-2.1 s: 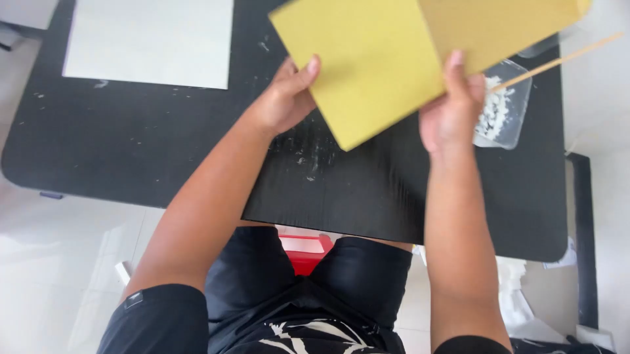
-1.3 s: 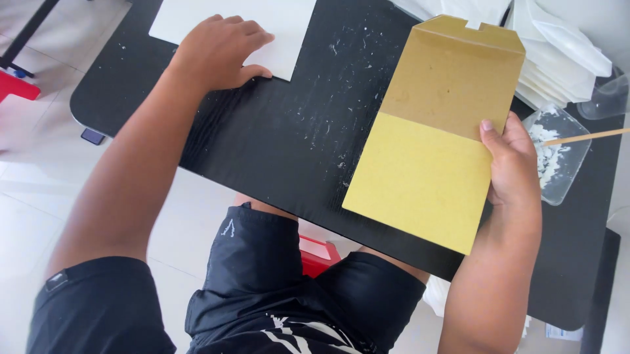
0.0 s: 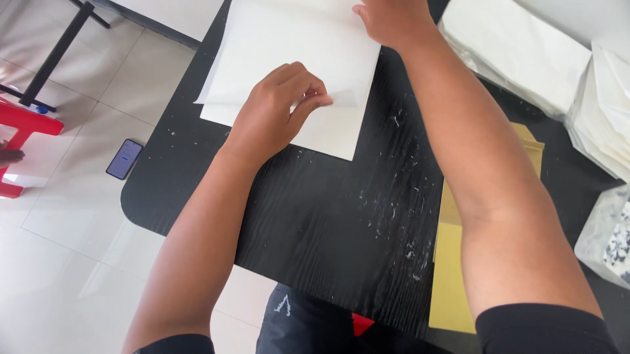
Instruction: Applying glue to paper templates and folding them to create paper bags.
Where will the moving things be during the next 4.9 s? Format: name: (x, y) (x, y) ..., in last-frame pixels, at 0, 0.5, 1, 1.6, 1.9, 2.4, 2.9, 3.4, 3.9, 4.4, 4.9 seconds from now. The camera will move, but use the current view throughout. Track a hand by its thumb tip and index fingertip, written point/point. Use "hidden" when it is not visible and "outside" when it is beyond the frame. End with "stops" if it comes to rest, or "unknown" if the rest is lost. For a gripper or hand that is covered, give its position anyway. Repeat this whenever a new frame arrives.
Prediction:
yellow and brown cardboard template: (451, 221) (451, 221) (451, 221) (451, 221) (451, 221) (451, 221) (451, 221) (451, 221) (452, 194) (430, 210) (365, 254)
white paper sheet: (295, 51) (292, 45) (278, 29) (377, 242) outside outside outside outside outside outside (589, 231)
left hand: (327, 97)/(317, 101) (310, 101)/(311, 100) (291, 64)/(304, 81) (282, 330)/(259, 297) outside/(327, 344) outside (491, 314)/(477, 288) (416, 166)/(414, 147) (456, 164)/(471, 127) (476, 140)/(491, 139) (500, 205)/(487, 194)

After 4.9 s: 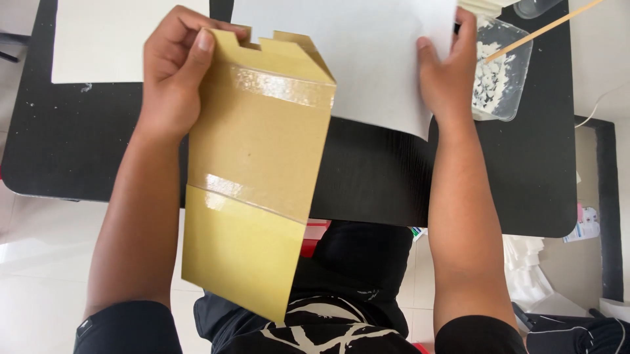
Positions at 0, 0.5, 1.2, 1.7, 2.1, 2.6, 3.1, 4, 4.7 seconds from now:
yellow and brown cardboard template: (258, 172) (312, 120) (323, 126) (321, 132) stops
white paper sheet: (354, 54) (321, 71) stops
left hand: (212, 32)/(223, 35) outside (305, 21)/(310, 28) (302, 34)/(303, 38) (299, 37)/(300, 42) (300, 32)/(300, 39) (299, 34)/(299, 40) (333, 54)/(321, 23) (356, 124)/(349, 63)
right hand: (428, 40)/(444, 12) (388, 77)/(388, 32) (386, 67)/(390, 37) (384, 69)/(391, 48) (388, 66)/(390, 42) stops

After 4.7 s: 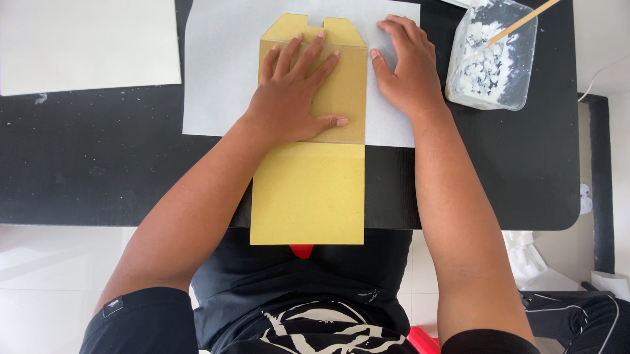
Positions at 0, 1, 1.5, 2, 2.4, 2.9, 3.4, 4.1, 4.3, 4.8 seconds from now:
yellow and brown cardboard template: (311, 132) (311, 132) (311, 132) (311, 132) (311, 132) (311, 132) (310, 131) (362, 146) stops
white paper sheet: (300, 69) (301, 69) (301, 68) (273, 67) (276, 62) (284, 63) (291, 65) (344, 76) stops
left hand: (347, 123)/(336, 55) (347, 125)/(337, 52) (346, 128)/(327, 44) (319, 89)/(321, 44) (300, 71)/(313, 39) (322, 91)/(316, 52) (326, 91)/(320, 51) (373, 109)/(373, 69) (373, 109)/(374, 69) (386, 130)/(417, 109)
right hand: (376, 53)/(378, 25) (379, 52)/(390, 17) (401, 43)/(433, 3) (362, 44)/outside (320, 61)/(318, 36) (328, 84)/(335, 69) (299, 224)/(313, 173) (380, 194)/(395, 162) (390, 176)/(414, 144) (394, 173)/(410, 147)

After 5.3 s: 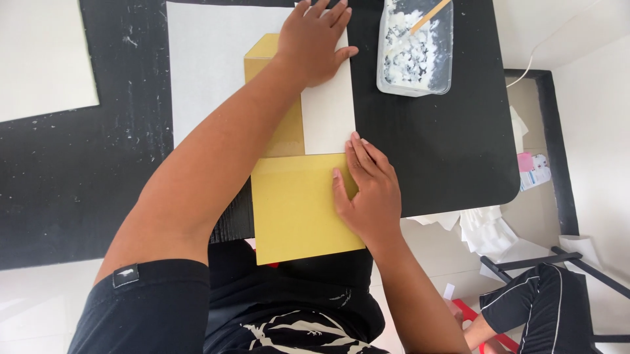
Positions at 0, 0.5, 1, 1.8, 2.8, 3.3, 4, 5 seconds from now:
white paper sheet: (281, 79) (281, 79) (281, 79) (281, 79) (269, 89) (263, 88) (293, 83) (287, 81)
left hand: (356, 50)/(348, 10) (348, 129)/(354, 87) (351, 77)/(351, 34) (315, 171)/(325, 146) (225, 84)/(194, 38) (193, 67)/(180, 77) (298, 65)/(295, 84) (300, 123)/(308, 86)
right hand: (338, 171)/(347, 142) (338, 170)/(347, 142) (338, 171)/(348, 143) (305, 85)/(310, 48) (297, 52)/(303, 16) (298, 51)/(303, 16) (297, 59)/(302, 14) (308, 77)/(314, 60)

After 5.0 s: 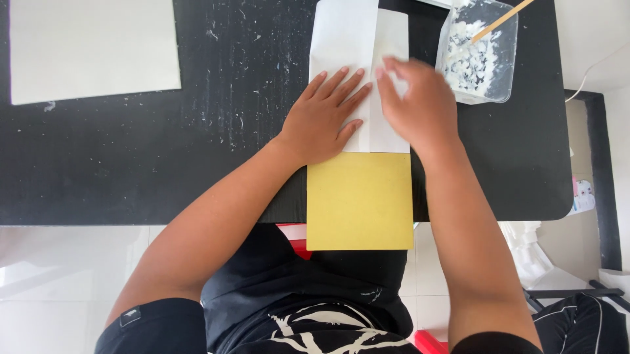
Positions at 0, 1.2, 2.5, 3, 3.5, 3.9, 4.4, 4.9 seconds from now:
white paper sheet: (358, 79) (379, 93) stops
left hand: (361, 120)/(371, 86) (356, 30)/outside (345, 133)/(345, 102) (340, 72)/(339, 37) (364, 106)/(340, 69) (358, 71)/(342, 28) (350, 204)/(342, 180) (360, 181)/(323, 134)
right hand: (377, 77)/(382, 62) (365, 167)/(367, 134) (383, 176)/(386, 147) (386, 175)/(386, 146) (389, 177)/(387, 147) (390, 175)/(387, 147) (385, 174)/(392, 141) (383, 174)/(394, 139)

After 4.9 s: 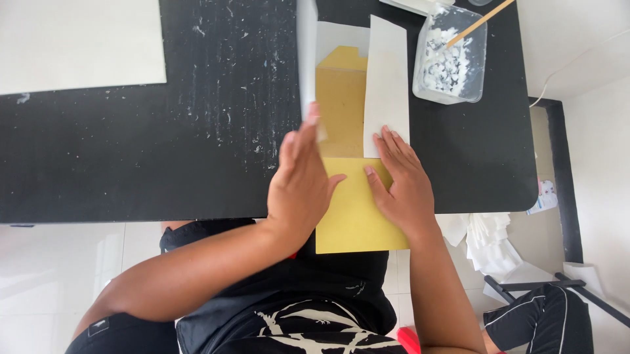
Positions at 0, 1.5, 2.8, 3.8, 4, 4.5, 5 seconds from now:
white paper sheet: (366, 88) (339, 73) stops
wooden glue stick: (485, 19) (486, 17) (503, 14) (547, 9) (539, 7) (531, 8) (531, 8)
left hand: (344, 175)/(308, 129) (373, 155)/(370, 119) stops
right hand: (366, 168)/(376, 135) (508, 2)/(493, 4) (510, 7)/(502, 12) (526, 11)/(520, 7) (509, 9)/(500, 9) (504, 11)/(493, 12) (511, 12)/(500, 12)

